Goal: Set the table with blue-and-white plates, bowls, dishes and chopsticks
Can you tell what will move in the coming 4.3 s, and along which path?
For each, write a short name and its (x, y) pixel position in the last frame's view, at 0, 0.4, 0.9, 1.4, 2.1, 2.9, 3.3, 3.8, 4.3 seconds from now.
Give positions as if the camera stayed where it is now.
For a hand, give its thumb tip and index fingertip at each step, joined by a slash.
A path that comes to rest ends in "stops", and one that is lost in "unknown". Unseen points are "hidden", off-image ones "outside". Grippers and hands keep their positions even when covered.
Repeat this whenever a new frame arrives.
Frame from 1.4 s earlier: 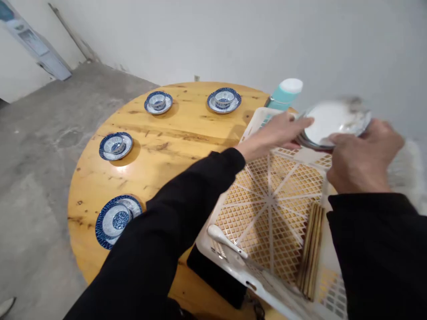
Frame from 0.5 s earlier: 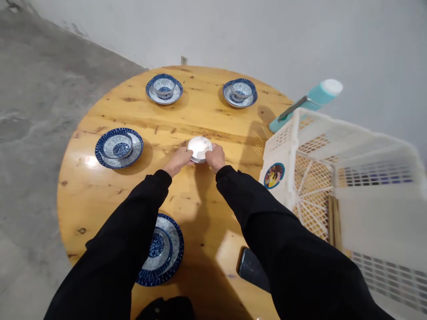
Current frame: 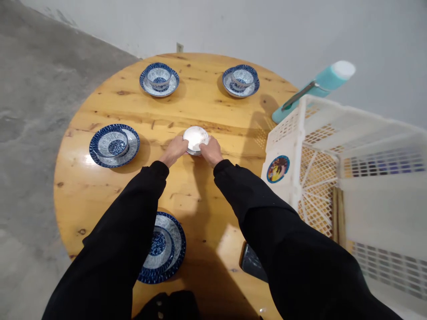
small white dish: (195, 139) (197, 140) (208, 169) (232, 236) (209, 284) (204, 277) (204, 280) (204, 275) (201, 284)
left hand: (188, 144)/(193, 144) (186, 141)/(188, 134) unknown

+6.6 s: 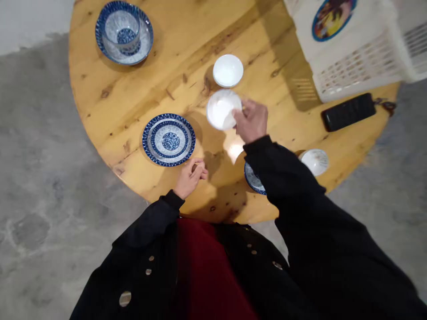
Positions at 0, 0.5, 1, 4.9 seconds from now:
small white dish: (217, 109) (210, 162) (208, 162) hidden
left hand: (205, 162)/(204, 164) (203, 168)/(203, 177) (201, 168)/(201, 178) (95, 54)/(99, 67)

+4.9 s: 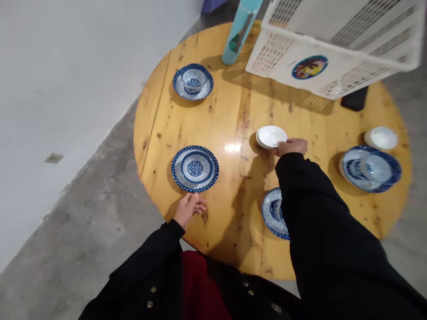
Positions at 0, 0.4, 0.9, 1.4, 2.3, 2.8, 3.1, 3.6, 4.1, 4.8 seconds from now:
small white dish: hidden (282, 140) (226, 186) (221, 186) (222, 190) stops
small white dish: hidden (271, 135) (271, 135) (271, 135) (271, 135) (271, 135) (271, 135) (271, 135) (265, 145) (188, 194)
left hand: (200, 193)/(200, 198) (192, 182)/(189, 188) (189, 176)/(186, 180) (200, 184)/(199, 192) (219, 193)/(214, 200) (219, 195)/(217, 202) (219, 195)/(217, 202) (212, 188)/(209, 201) (212, 192)/(209, 203) (182, 193)/(180, 195)

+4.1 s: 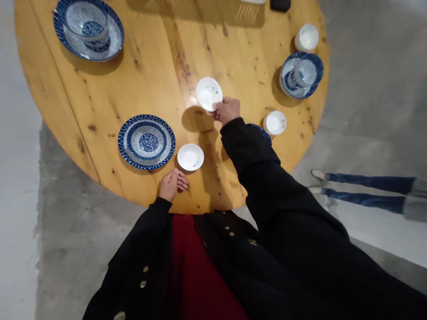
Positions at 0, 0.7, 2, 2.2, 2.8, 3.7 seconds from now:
small white dish: (209, 94) (156, 184) (102, 93) (102, 92) (89, 78) (89, 78)
left hand: (179, 167)/(182, 177) (147, 187)/(148, 189) (97, 99)/(95, 98) (99, 99)/(99, 100) (93, 91)/(92, 99) (73, 147)/(82, 148)
right hand: (213, 112)/(212, 111) (166, 182)/(165, 181) (123, 100)/(126, 100) (122, 100)/(126, 102) (120, 92)/(124, 94) (160, 209)/(164, 206)

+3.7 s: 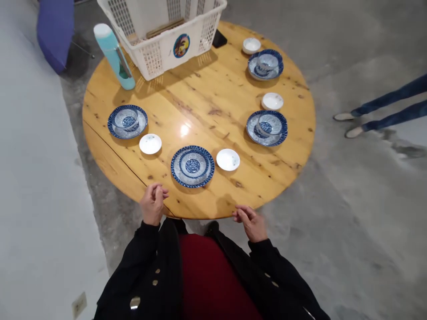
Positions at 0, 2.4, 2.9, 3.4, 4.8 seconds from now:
left hand: (161, 185)/(162, 185) (357, 28)/(357, 33) outside/(331, 2) outside (292, 21)/(287, 39)

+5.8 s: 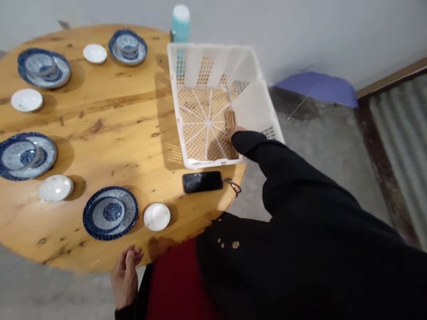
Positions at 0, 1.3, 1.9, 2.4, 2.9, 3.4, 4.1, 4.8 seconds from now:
bundle of wooden chopsticks: (231, 134) hidden (140, 192) (152, 184) (133, 180) (131, 262) outside outside
left hand: (132, 250)/(134, 249) (128, 256)/(131, 251) (159, 179)/(151, 178) (161, 176)/(159, 178) (154, 171)/(152, 180) (140, 237)/(144, 232) outside/(81, 295) (55, 278)/(70, 268)

